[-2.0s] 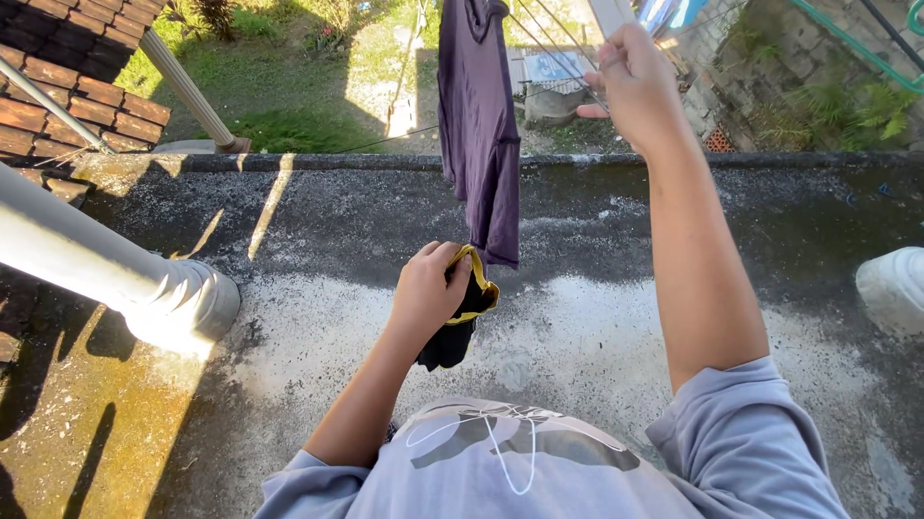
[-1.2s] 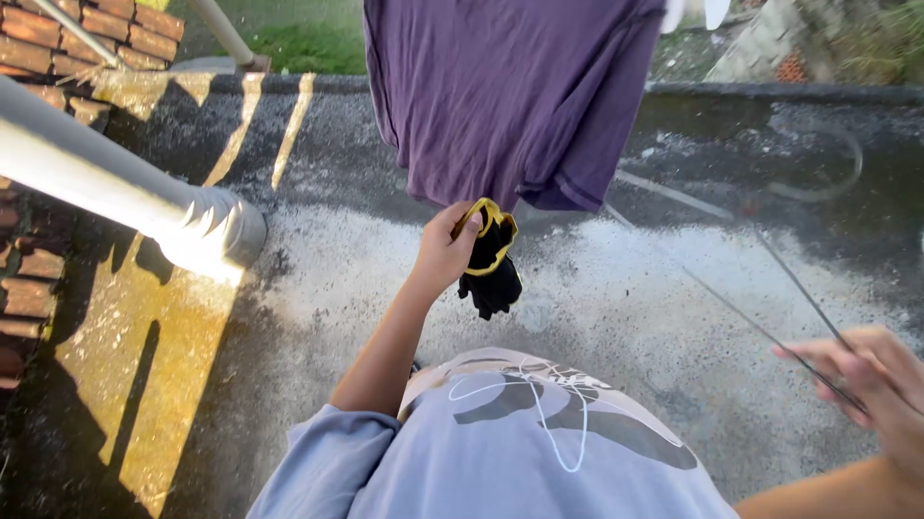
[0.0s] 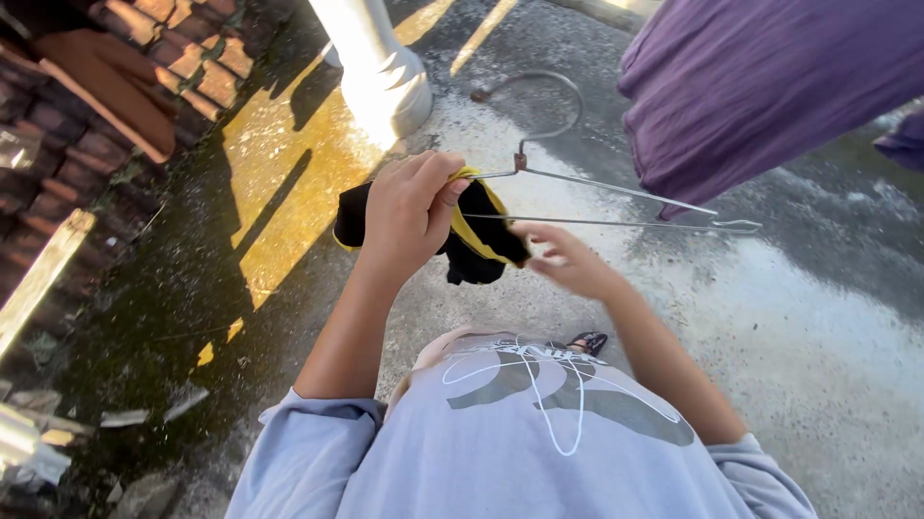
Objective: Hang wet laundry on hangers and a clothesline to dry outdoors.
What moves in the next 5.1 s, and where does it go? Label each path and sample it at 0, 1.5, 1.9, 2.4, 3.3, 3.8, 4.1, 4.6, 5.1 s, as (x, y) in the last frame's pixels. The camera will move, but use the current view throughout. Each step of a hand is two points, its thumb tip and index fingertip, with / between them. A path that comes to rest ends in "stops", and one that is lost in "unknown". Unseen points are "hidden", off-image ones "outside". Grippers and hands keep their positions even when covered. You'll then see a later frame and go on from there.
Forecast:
black shirt with yellow trim: (469, 238) (441, 260) (440, 274) (410, 267) (356, 178) (322, 95) (400, 114) (327, 124) (25, 198)
metal wire hanger: (523, 185) (413, 235) (417, 237) (414, 169) (185, 124) outside outside outside outside
left hand: (466, 180)/(458, 168) (365, 257)/(357, 258) (370, 277)/(346, 271) (206, 335)/(194, 335) (81, 318)/outside (126, 226)/(111, 212) (142, 210)/(131, 212) (193, 232)/(181, 227) outside
right hand: (538, 264)/(521, 232) (516, 205)/(505, 180) (501, 207)/(496, 203) (494, 154)/(494, 156) (399, 182)/(360, 176) outside outside outside/(228, 4) outside

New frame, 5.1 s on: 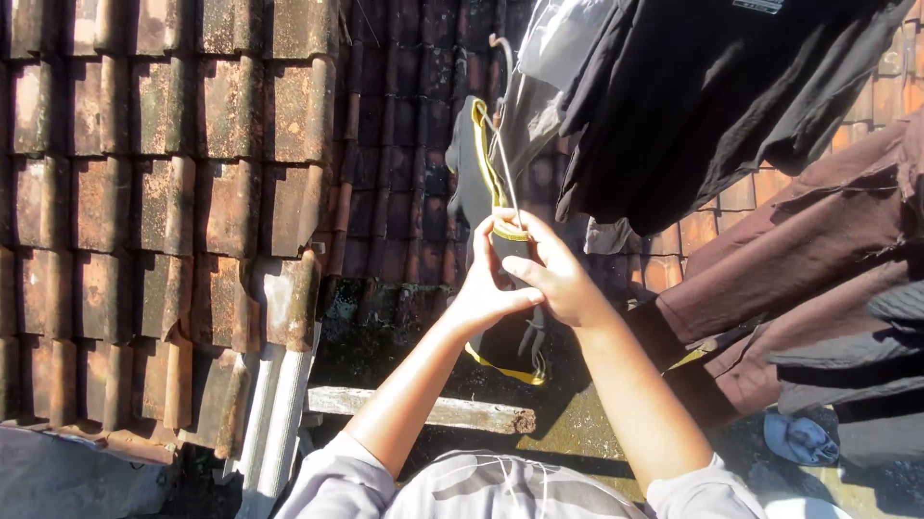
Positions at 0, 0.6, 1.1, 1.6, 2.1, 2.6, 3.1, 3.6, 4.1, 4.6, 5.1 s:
black shirt with yellow trim: (494, 245) (454, 141) (540, 194) (503, 184) (526, 159) (619, 126) (619, 126) hidden hidden hidden hidden
metal wire hanger: (497, 130) (452, 21) (572, 86) (531, 62) (535, 13) hidden hidden hidden hidden hidden hidden
left hand: (533, 296)/(503, 213) (459, 164)/(417, 91) (493, 160)/(510, 114) (437, 143)/(434, 97) (434, 178)/(438, 156) (462, 243)/(473, 217) (456, 442)/(484, 429) outside outside unknown
right hand: (511, 256)/(502, 213) (441, 91)/(438, 66) (550, 107)/(544, 98) (491, 79)/(491, 70) (461, 158)/(463, 159) (480, 262)/(486, 252) outside/(502, 508) outside outside unknown

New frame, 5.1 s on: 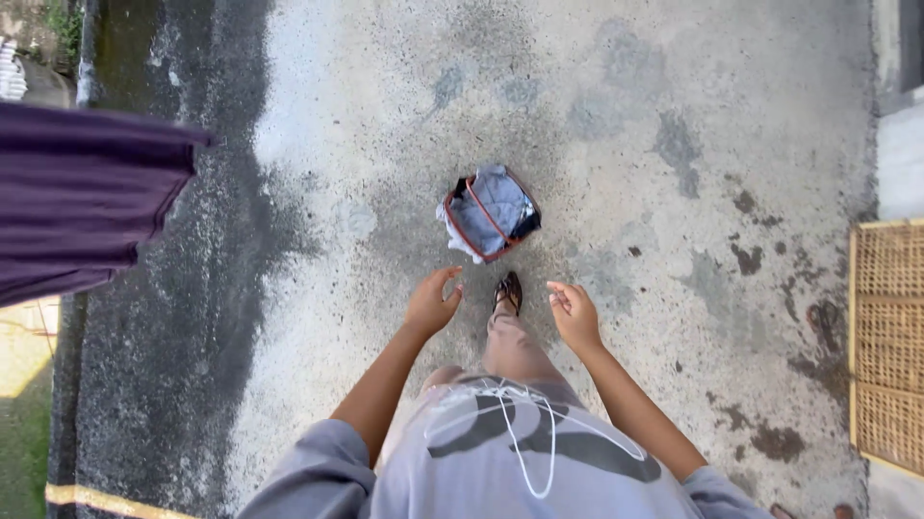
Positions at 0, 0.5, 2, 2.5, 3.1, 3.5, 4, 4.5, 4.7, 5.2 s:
light grey ribbed shirt: (487, 212) (487, 212) (402, 199) (296, 240) (289, 311) (302, 332) (311, 278) (320, 252) (314, 250) (301, 258)
left hand: (461, 289)/(459, 270) (475, 239)/(481, 215) (286, 200)/(301, 178) (301, 321)/(204, 317) (65, 493)/(102, 481) (111, 474)/(41, 481) (173, 385)/(156, 384) (206, 298)/(201, 290) (147, 321)/(157, 312) (197, 326)/(165, 321)
right hand: (549, 291)/(546, 279) (512, 222)/(511, 199) (438, 120)/(428, 123) (175, 234)/(178, 257) (194, 330)/(184, 303) (179, 328)/(224, 323) (182, 293)/(221, 263) (188, 260)/(222, 221) (155, 238)/(183, 212) (165, 231)/(186, 239)

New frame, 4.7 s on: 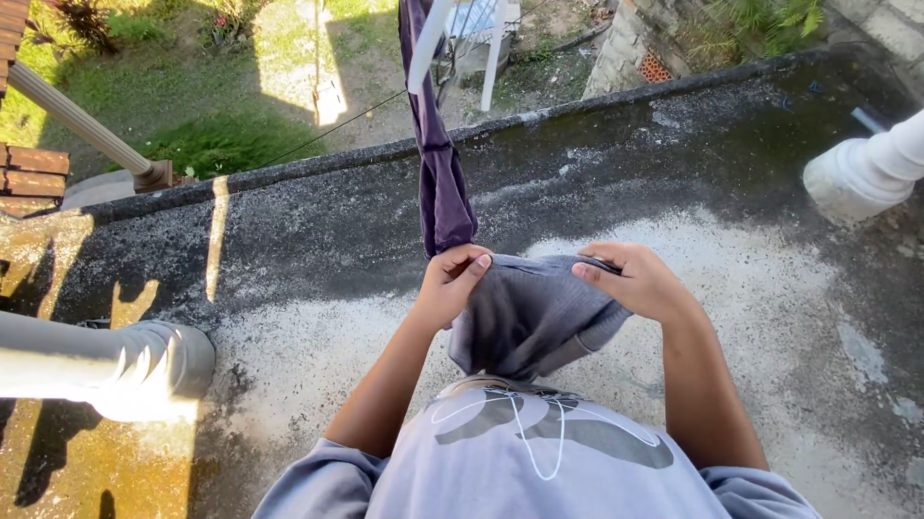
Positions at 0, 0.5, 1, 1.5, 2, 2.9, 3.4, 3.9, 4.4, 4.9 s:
light grey ribbed shirt: (534, 310) (523, 298) (514, 291) (466, 319) (441, 346) (533, 253) (512, 299) (521, 296) (567, 295) (602, 312)
white plastic hanger with dark band on hook: (497, 43) (497, 43) (497, 43) (497, 43) (549, 3) (744, 334) (623, 268) (649, 244) (605, 239) (653, 271)
left hand: (487, 259)/(493, 260) (488, 288)/(489, 269) (450, 277)/(451, 267) (461, 272)/(465, 271) (459, 288)/(447, 279) (537, 193)/(526, 190) (552, 237)/(556, 229) (552, 227)/(546, 221) (555, 254)/(534, 223) (577, 276)/(559, 248)
right hand: (568, 269)/(587, 275) (565, 262)/(559, 271) (564, 250)/(561, 244) (536, 45)/(569, 6) (587, 94)/(597, 54) (859, 477)/(840, 438) (715, 365)/(695, 336) (528, 324)/(527, 292) (706, 352)/(721, 347) (689, 326)/(697, 326)

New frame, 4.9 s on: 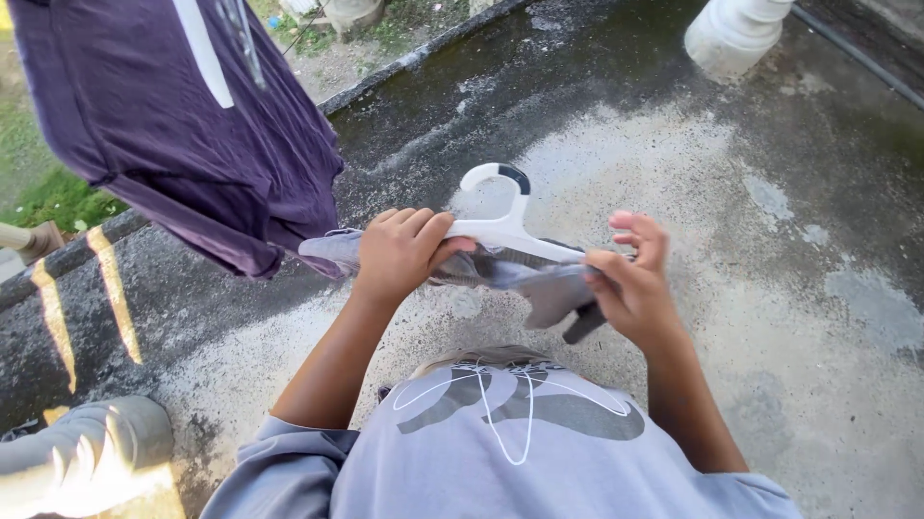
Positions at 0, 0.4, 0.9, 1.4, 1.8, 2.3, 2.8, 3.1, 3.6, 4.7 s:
light grey ribbed shirt: (505, 277) (485, 291) (363, 345) (263, 379) (219, 391) (236, 337) (314, 230) (270, 152) (342, 123) hidden
white plastic hanger with dark band on hook: (508, 234) (502, 246) (341, 300) (133, 382) (13, 399) (100, 321) outside outside hidden hidden
left hand: (472, 247)/(446, 224) (375, 273)/(344, 246) (154, 368)/(159, 367) (104, 432)/(62, 429) (40, 425)/outside (85, 306)/(48, 294) (304, 187)/(266, 129) (377, 236)/(319, 168) (405, 266)/(396, 252) (551, 399)/(554, 387)
right hand: (592, 265)/(598, 263) (577, 254)/(576, 239) (476, 265)/(469, 249) (390, 268)/(382, 247) (355, 267)/(369, 245) (385, 284)/(378, 262) (362, 141)/(361, 144) (331, 137)/(329, 122) (369, 240)/(385, 231) (595, 420)/(594, 416)

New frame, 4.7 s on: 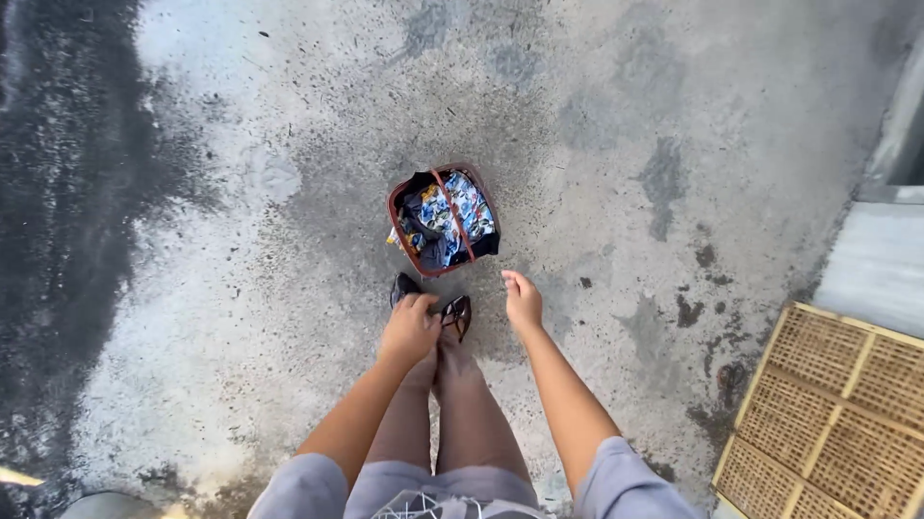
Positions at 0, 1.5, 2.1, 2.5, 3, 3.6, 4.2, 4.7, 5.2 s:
grey-purple garment with floral panel: (445, 219) (531, 260) (630, 289) (910, 315) hidden hidden hidden hidden hidden
left hand: (438, 319)/(434, 300) (497, 230)/(531, 235) (651, 408)/(686, 293) unknown
right hand: (507, 278)/(504, 273) (568, 314)/(544, 300) (687, 275)/(680, 264) unknown

